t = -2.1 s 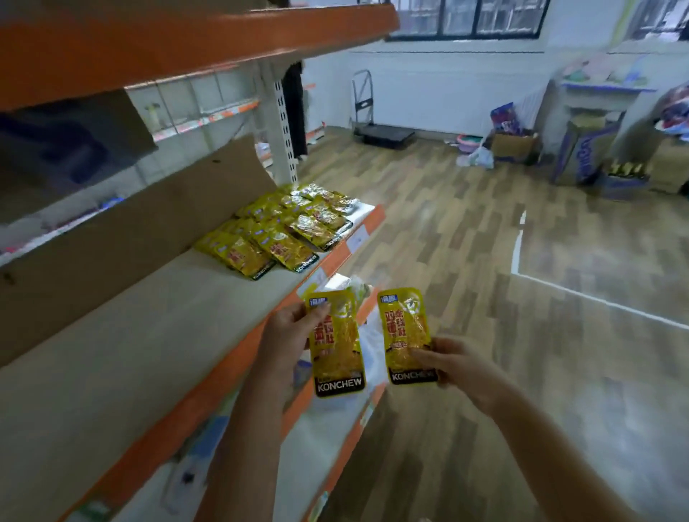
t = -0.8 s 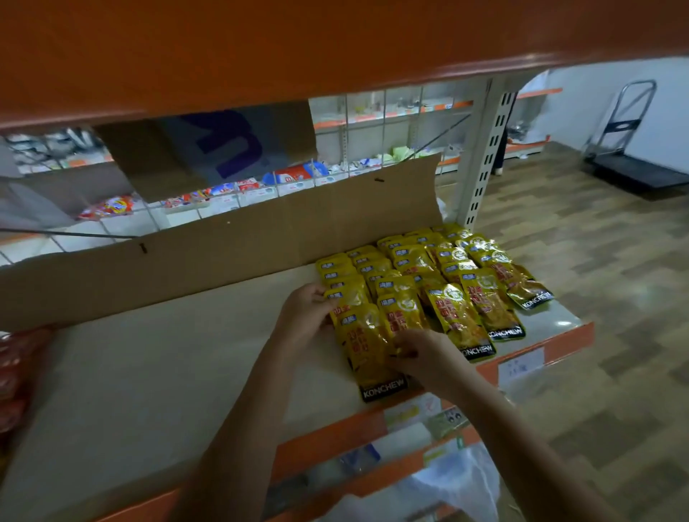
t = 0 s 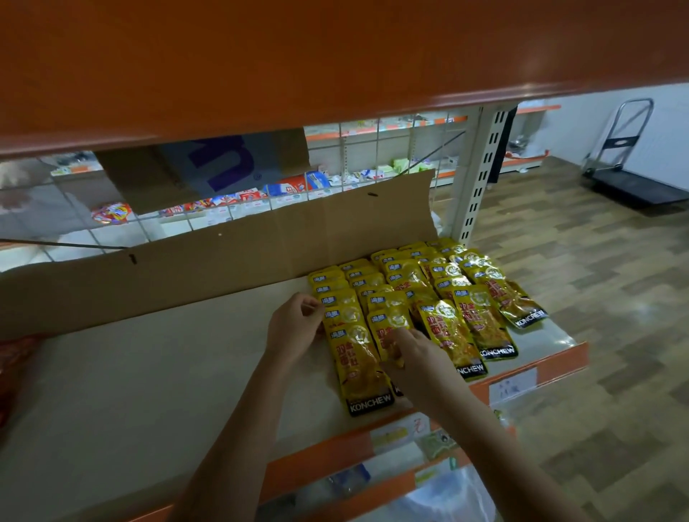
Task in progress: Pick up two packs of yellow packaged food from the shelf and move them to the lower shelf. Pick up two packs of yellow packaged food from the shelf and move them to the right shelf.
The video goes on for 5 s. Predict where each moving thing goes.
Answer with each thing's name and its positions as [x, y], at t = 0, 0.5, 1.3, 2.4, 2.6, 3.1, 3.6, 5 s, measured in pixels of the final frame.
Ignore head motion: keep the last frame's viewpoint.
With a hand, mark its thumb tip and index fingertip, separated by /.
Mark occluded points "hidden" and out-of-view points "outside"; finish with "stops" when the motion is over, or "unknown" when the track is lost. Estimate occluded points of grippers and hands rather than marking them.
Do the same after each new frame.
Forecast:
left hand: [322, 303]/[320, 305] [224, 336]/[215, 328] unknown
right hand: [377, 354]/[382, 335] [258, 336]/[238, 313] unknown

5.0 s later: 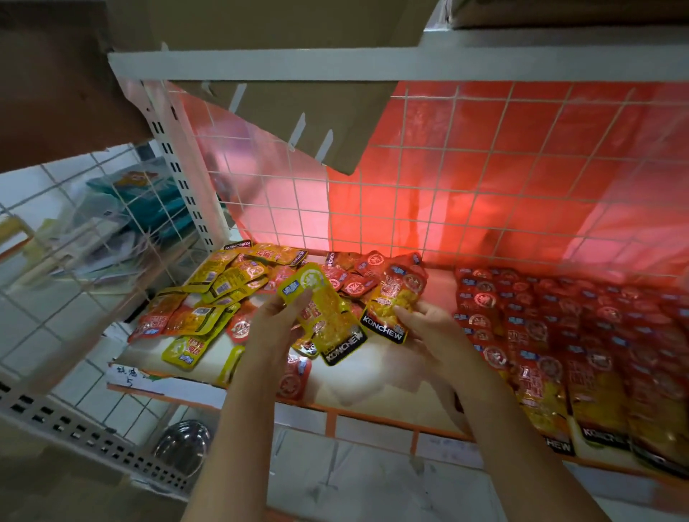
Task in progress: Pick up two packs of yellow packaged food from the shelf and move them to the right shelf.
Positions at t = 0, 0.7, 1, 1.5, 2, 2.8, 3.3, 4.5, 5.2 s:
yellow snack pack: [321, 312] [517, 353] [682, 400] outside outside outside outside outside outside
red snack pack: [392, 301] [602, 380] outside outside outside outside stops
left hand: [311, 292]/[309, 295] [529, 305]/[517, 325] outside/[688, 356] outside outside outside outside outside outside
right hand: [392, 311]/[387, 309] [608, 392]/[597, 399] outside outside outside outside outside outside outside

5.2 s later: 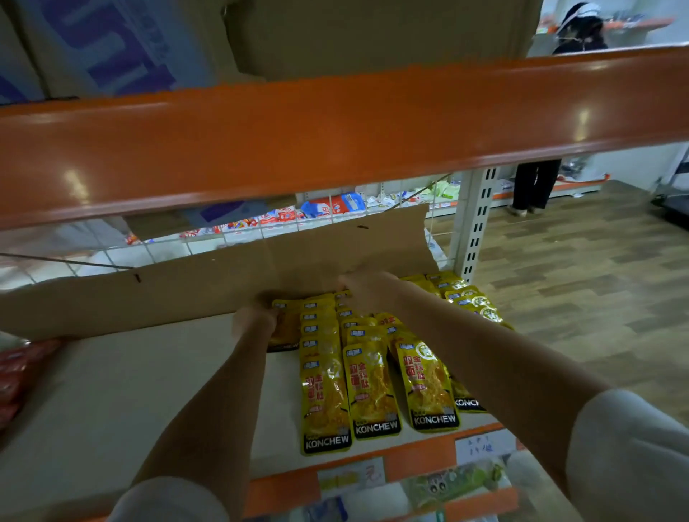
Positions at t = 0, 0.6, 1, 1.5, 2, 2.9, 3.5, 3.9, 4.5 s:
left hand: [276, 306]/[268, 310] [223, 342]/[208, 330] outside outside outside outside outside outside outside
right hand: [341, 299]/[342, 288] [261, 329]/[256, 311] outside outside outside outside outside outside outside

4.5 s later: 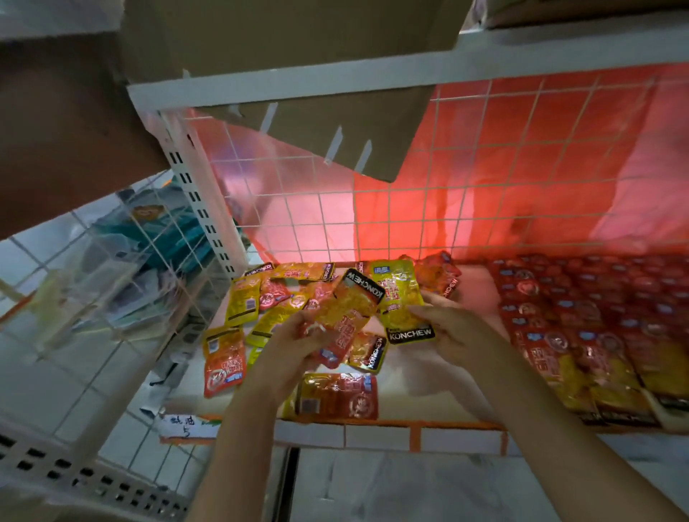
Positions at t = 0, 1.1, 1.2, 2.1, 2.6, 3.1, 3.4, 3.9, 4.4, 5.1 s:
red snack pack: [344, 315] outside outside outside outside outside outside outside outside outside
yellow snack pack: [398, 300] outside outside outside outside outside outside outside stops
left hand: [344, 338]/[328, 318] outside outside outside outside outside outside outside outside outside
right hand: [393, 307]/[386, 294] outside outside outside outside outside unknown

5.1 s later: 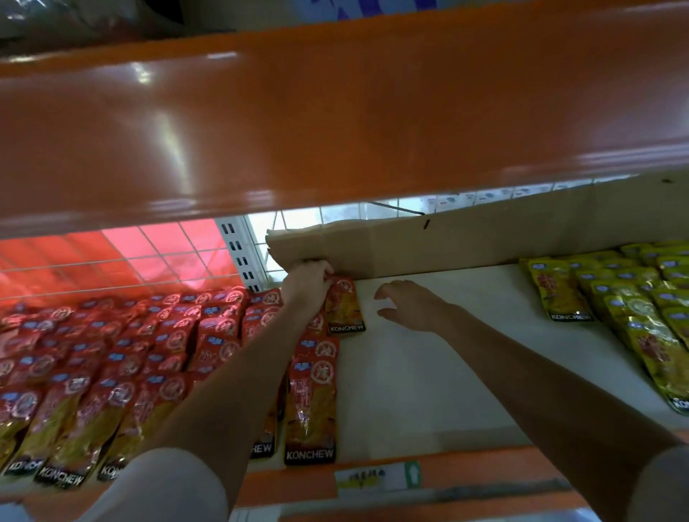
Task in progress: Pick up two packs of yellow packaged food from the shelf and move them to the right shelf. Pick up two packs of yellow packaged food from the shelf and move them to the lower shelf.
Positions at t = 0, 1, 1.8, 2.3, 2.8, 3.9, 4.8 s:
left hand: [332, 275]/[331, 269] outside outside outside outside outside outside
right hand: [377, 309]/[376, 293] outside outside outside outside outside outside

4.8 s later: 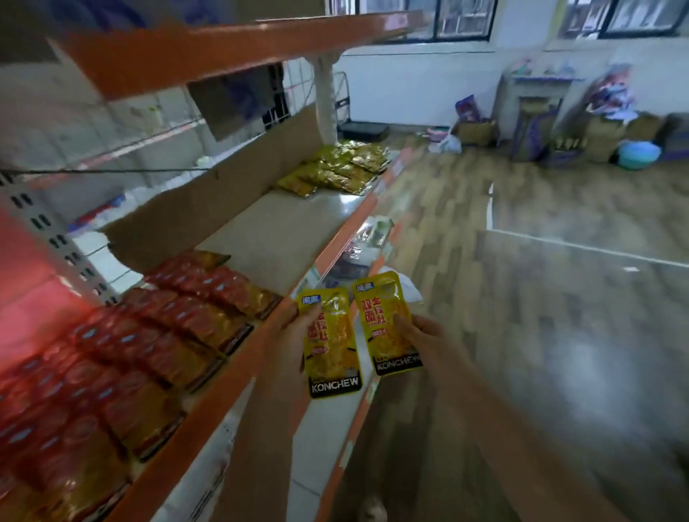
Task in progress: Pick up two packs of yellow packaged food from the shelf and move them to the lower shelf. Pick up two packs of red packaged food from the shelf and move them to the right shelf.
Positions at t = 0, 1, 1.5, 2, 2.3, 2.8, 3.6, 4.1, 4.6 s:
yellow snack pack: [328, 341] [325, 177] [305, 184] [300, 182] [295, 174] [295, 175] hidden hidden hidden
yellow snack pack: [386, 323] [346, 172] [321, 187] [314, 188] [315, 188] [317, 188] hidden hidden hidden
left hand: [327, 305]/[330, 294] [304, 177]/[310, 180] [292, 184]/[290, 184] [290, 188]/[286, 184] [288, 188]/[285, 184] [277, 183]/[278, 189] outside unknown
right hand: [392, 317]/[379, 327] [349, 174]/[352, 175] [326, 180]/[321, 181] [322, 182]/[318, 182] [320, 176]/[313, 178] [300, 170]/[289, 165] outside outside unknown

